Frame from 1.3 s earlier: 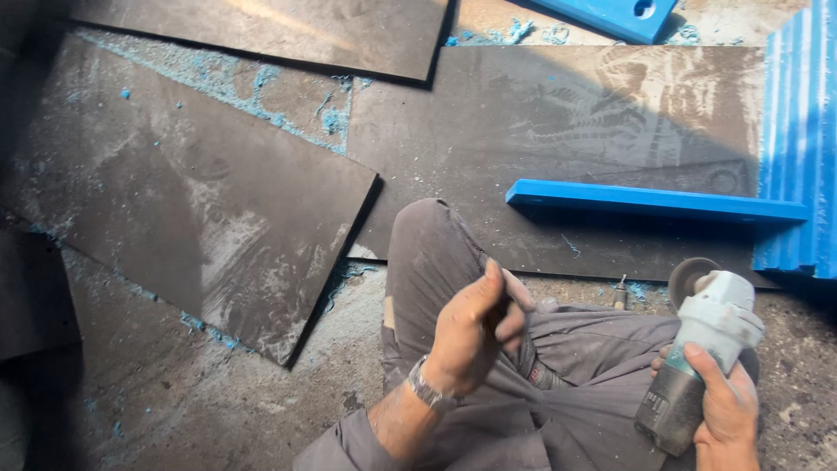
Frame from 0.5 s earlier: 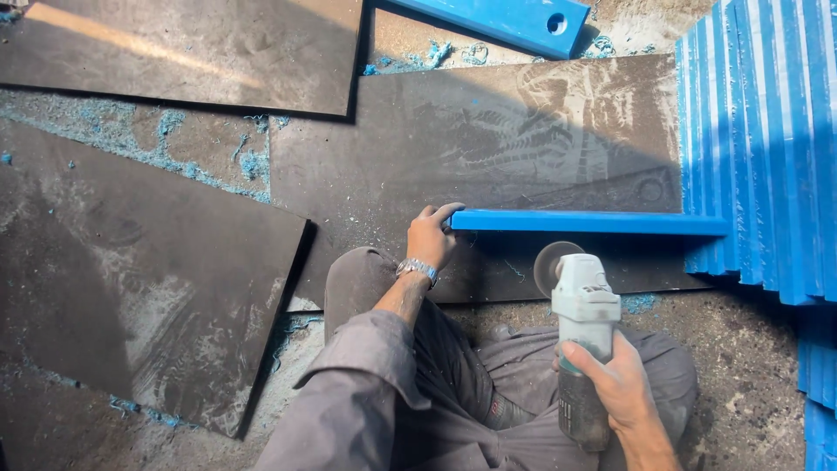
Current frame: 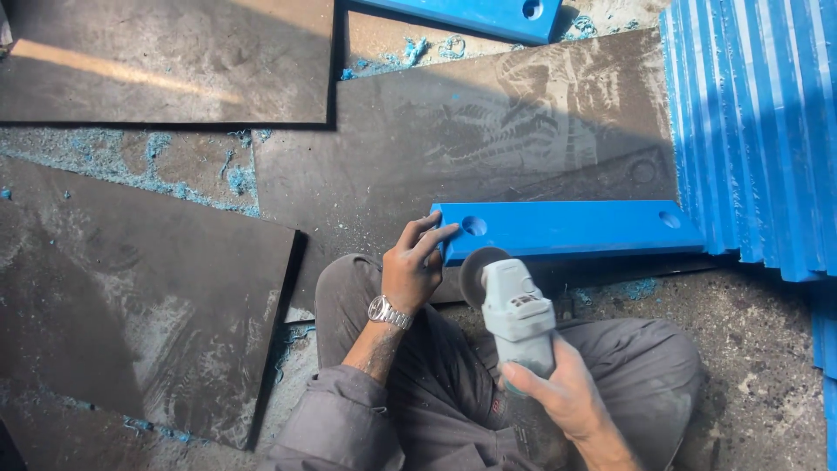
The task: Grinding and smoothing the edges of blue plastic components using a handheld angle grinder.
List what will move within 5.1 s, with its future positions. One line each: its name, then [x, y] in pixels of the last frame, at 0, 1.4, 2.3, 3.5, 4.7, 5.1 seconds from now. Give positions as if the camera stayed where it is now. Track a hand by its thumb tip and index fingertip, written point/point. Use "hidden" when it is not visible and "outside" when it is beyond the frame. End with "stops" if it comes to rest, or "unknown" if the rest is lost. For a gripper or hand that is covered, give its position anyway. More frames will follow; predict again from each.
grey handheld angle grinder: [519, 338] [531, 321] [589, 309] [748, 403] outside outside
blue plastic plate with two holes: [569, 229] [533, 232] [526, 235] [576, 303] [608, 302] [590, 292]
left hand: [433, 253]/[454, 225] [385, 265]/[391, 236] [378, 266]/[384, 238] [583, 341]/[599, 312] [635, 361]/[657, 314] [639, 358]/[658, 311]
right hand: [510, 369]/[510, 339] [522, 341]/[517, 308] [577, 317]/[572, 304] outside/[705, 390] outside/[767, 453] outside/[696, 446]

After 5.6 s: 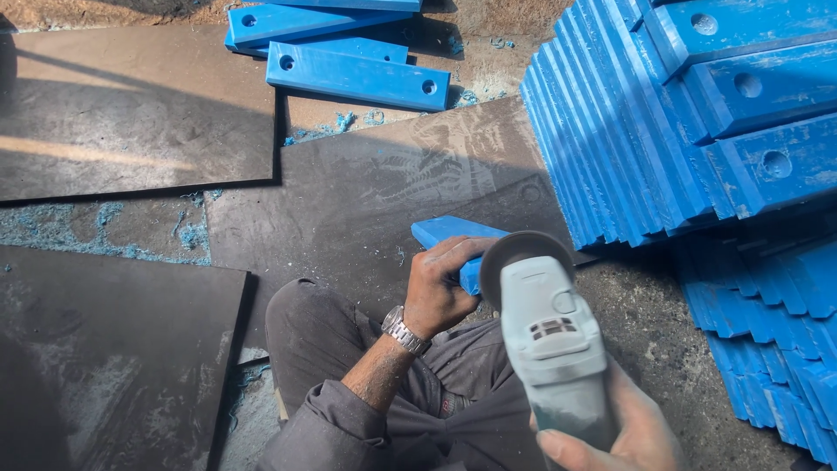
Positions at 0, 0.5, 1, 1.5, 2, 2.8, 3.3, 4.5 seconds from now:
grey handheld angle grinder: [560, 360] [580, 358] [656, 362] [570, 415] [684, 428] hidden hidden [636, 362]
blue plastic plate with two holes: [460, 239] [465, 243] [481, 250] [483, 257] [479, 268] [477, 268] [488, 231] [444, 233]
left hand: [500, 280]/[502, 245] [498, 278]/[505, 244] [498, 285]/[507, 251] [515, 315]/[514, 275] [510, 328]/[509, 287] [505, 337]/[510, 297] [485, 261]/[491, 220] [396, 253]/[398, 220]
right hand: [549, 439]/[560, 350] [569, 437]/[582, 356] [639, 409]/[641, 354] [727, 455]/[703, 393] outside/[725, 463] unknown

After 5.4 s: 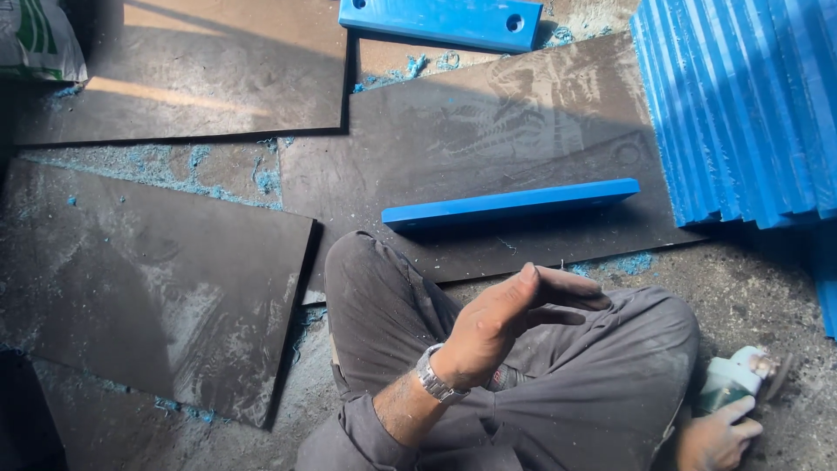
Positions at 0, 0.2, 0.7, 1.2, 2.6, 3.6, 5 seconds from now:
grey handheld angle grinder: [726, 390] [713, 386] [701, 387] [700, 383] [648, 304] stops
left hand: [523, 263]/[586, 285] [542, 271]/[603, 294] [559, 286]/[611, 303] [536, 292]/[575, 308] [571, 368]/[588, 365] [557, 318]/[575, 285] [579, 356]/[609, 337]
right hand: [689, 406]/[751, 406] [703, 411]/[733, 402] [686, 412]/[708, 393] [664, 421]/[717, 422] [529, 384]/[543, 358] [519, 402]/[532, 406] [534, 386]/[545, 362]

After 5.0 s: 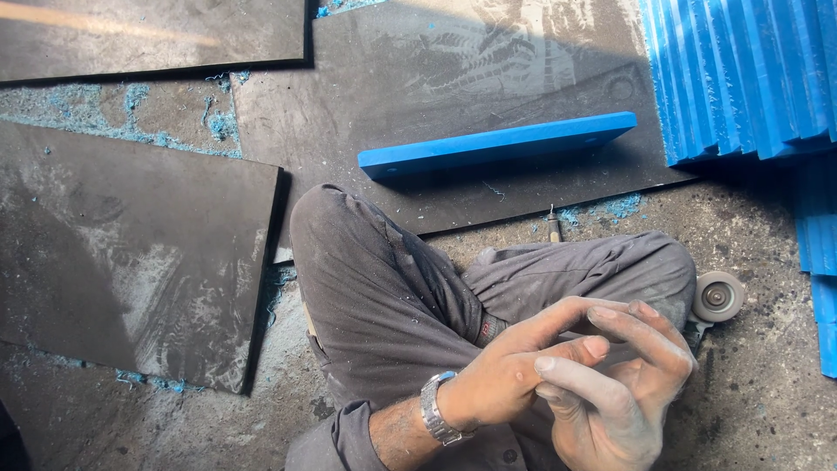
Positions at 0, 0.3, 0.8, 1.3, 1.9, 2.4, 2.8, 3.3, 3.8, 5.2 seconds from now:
left hand: [588, 345]/[617, 318] [587, 346]/[614, 318] [574, 358]/[611, 317] [585, 360]/[613, 318] [578, 363]/[607, 321] [570, 376]/[599, 317] [565, 378]/[598, 324] [565, 381]/[600, 323] [574, 360]/[587, 308] [374, 21]/[380, 39]
right hand: [543, 387]/[554, 357] [541, 384]/[555, 358] [533, 392]/[556, 358] [533, 396]/[556, 360] [546, 381]/[562, 357] [552, 387]/[560, 360] [556, 385]/[558, 360] [553, 386]/[559, 363] [564, 357]/[559, 336] [318, 394]/[328, 374]

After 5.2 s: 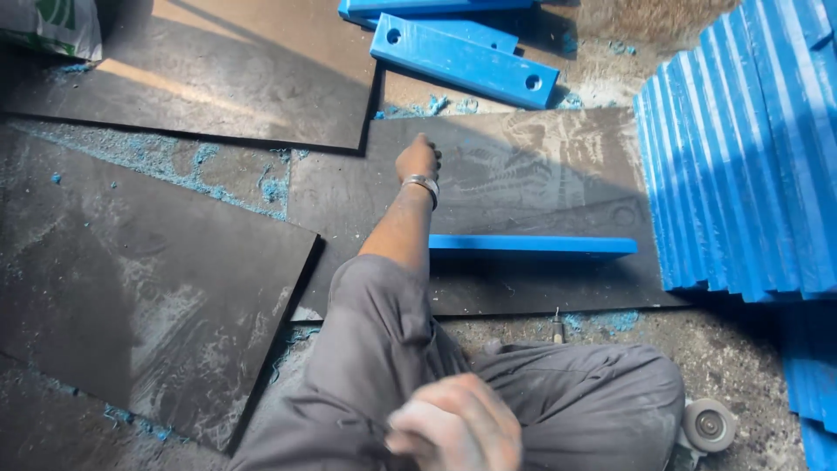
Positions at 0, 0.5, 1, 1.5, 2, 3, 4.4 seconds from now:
blue plastic plate with two holes: [513, 246] [513, 246] [513, 246] [513, 246] [513, 246] [609, 311] [547, 48]
left hand: [427, 134]/[428, 146] [557, 270]/[558, 258] unknown
right hand: [365, 431]/[382, 411] [514, 374]/[524, 360] [600, 161]/[592, 176] [737, 121]/[706, 137] [546, 242]/[524, 277] [650, 345]/[643, 306] [587, 59]/[577, 64]

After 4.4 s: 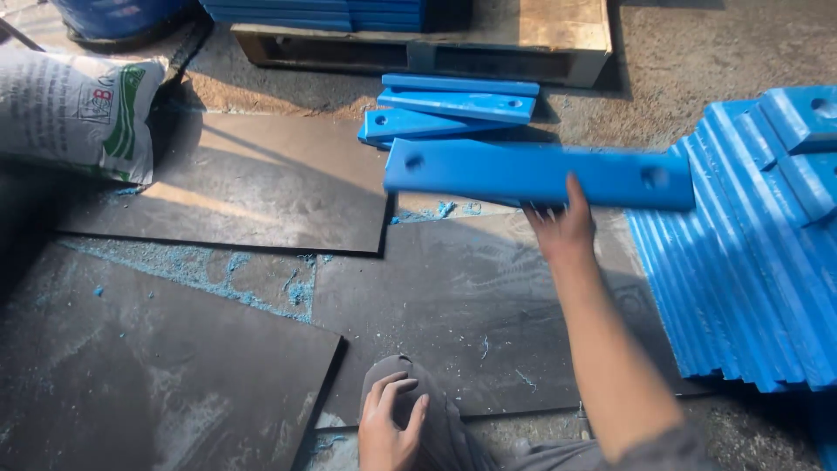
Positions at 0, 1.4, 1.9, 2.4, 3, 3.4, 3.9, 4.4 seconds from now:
blue plastic plate with two holes: [536, 174] [466, 114] stops
dusty blue plastic plate with two holes: outside outside outside outside outside outside outside [541, 397]
right hand: [570, 184]/[562, 184] [794, 151]/outside [820, 201]/outside outside outside outside outside [613, 391]/[610, 388]

